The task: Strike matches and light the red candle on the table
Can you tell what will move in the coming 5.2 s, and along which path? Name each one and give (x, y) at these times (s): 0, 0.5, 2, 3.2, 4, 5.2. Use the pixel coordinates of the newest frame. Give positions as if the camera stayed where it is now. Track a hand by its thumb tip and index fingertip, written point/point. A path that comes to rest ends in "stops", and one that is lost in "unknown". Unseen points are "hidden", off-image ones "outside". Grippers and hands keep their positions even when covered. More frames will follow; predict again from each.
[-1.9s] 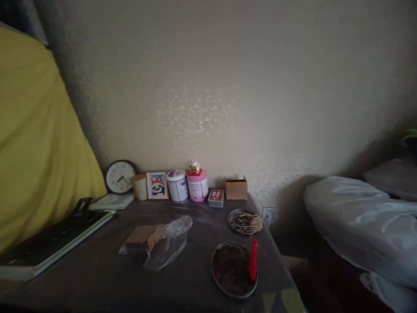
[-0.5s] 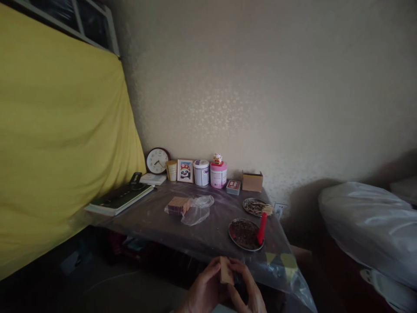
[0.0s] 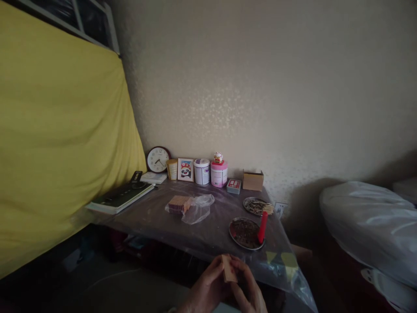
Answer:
small brown matchbox: (229, 270) (230, 270) (230, 284) (231, 291) (228, 291) (227, 297)
left hand: (223, 263)/(230, 260) (224, 265)/(229, 254) (224, 270)/(235, 268) (226, 276)/(237, 272) (225, 275)/(235, 274) (225, 279)/(238, 282)
right hand: (233, 281)/(231, 263) (235, 279)/(231, 262) (241, 272)/(241, 276) (240, 274)/(241, 276) (240, 278)/(237, 282) (239, 291)/(235, 297)

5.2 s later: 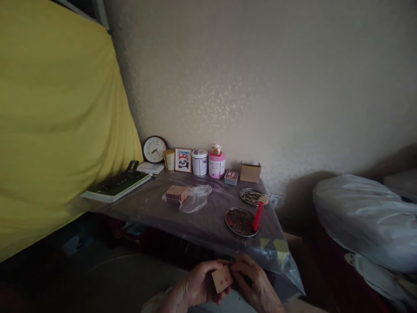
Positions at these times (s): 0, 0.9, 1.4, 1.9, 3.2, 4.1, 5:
small brown matchbox: (222, 278) (221, 278) (220, 280) (219, 279) (220, 284) (217, 261) (220, 261)
wooden matchstick: hidden hidden hidden hidden (230, 271) (242, 256) (243, 256)
left hand: (221, 263)/(233, 265) (220, 263)/(232, 266) (220, 265)/(231, 267) (219, 264)/(230, 268) (222, 269)/(231, 277) (214, 252)/(223, 243) (214, 253)/(220, 238)
right hand: (233, 273)/(230, 278) (233, 277)/(228, 280) (233, 278)/(235, 286) (233, 279)/(232, 285) (234, 285)/(231, 290) (243, 261)/(243, 263) (243, 261)/(244, 262)

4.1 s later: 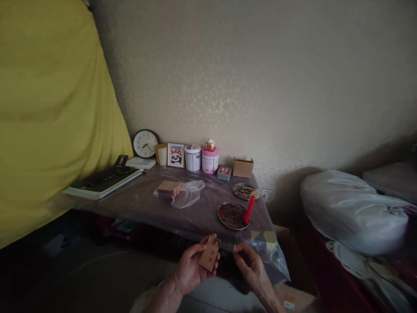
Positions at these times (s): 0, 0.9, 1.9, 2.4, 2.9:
small brown matchbox: (209, 254) (212, 254) (213, 251) (215, 251) (217, 251)

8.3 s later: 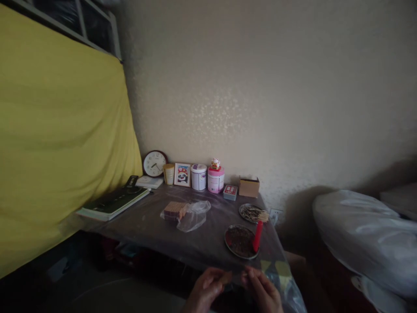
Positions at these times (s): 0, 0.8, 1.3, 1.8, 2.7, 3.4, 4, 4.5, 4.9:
small brown matchbox: (226, 278) (235, 277) (234, 277) (235, 274) (235, 274) (237, 279) (238, 279) (240, 276) (237, 279)
wooden matchstick: (240, 275) (248, 270) (243, 273) (256, 265) (259, 264) (257, 273) (254, 277) (248, 271) (256, 274)
left hand: (221, 281)/(223, 274) (224, 278)/(231, 272) (228, 280)/(232, 274) (229, 277)/(233, 273) (233, 277)/(234, 273) stops
right hand: (249, 273)/(244, 268) (259, 274)/(254, 267) (253, 287)/(247, 278) (264, 277)/(257, 269) (268, 281)/(261, 272) (264, 281)/(259, 275) (261, 292)/(254, 282) (261, 287)/(254, 280) (265, 289)/(258, 280)

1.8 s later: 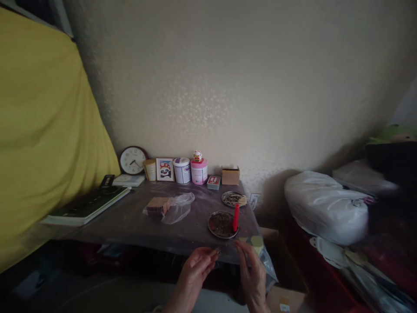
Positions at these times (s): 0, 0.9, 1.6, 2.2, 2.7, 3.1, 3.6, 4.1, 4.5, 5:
wooden matchstick: (233, 243) (235, 241) (233, 249) (230, 252) (226, 249) (232, 250) (228, 249) (231, 251) (228, 253) (233, 248)
right hand: (239, 251)/(234, 245) (242, 254)/(237, 247) (238, 254)/(235, 250) (235, 263)/(230, 256) (236, 259)/(231, 255) (239, 260)/(234, 254) (237, 257)/(230, 254) (238, 258)/(234, 253) (237, 265)/(230, 258) (241, 256)/(236, 251)

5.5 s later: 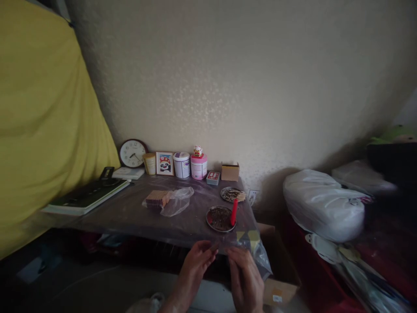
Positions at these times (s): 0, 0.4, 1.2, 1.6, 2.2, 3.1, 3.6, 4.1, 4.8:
wooden matchstick: (225, 250) (233, 240) (236, 242) (228, 242) (226, 244) (224, 247) (223, 253) (225, 245) (233, 239)
left hand: (210, 249)/(212, 245) (209, 250)/(211, 244) (209, 252)/(211, 244) (217, 257)/(209, 238) (208, 247)/(217, 247) (210, 255)/(214, 247) (209, 251)/(212, 246) stops
right hand: (230, 256)/(223, 250) (238, 246)/(234, 242) (237, 244)/(234, 242) (232, 245)/(230, 242) (226, 251)/(222, 247) (231, 254)/(227, 248) (228, 259)/(223, 252) (231, 251)/(228, 246) (239, 243)/(235, 240)

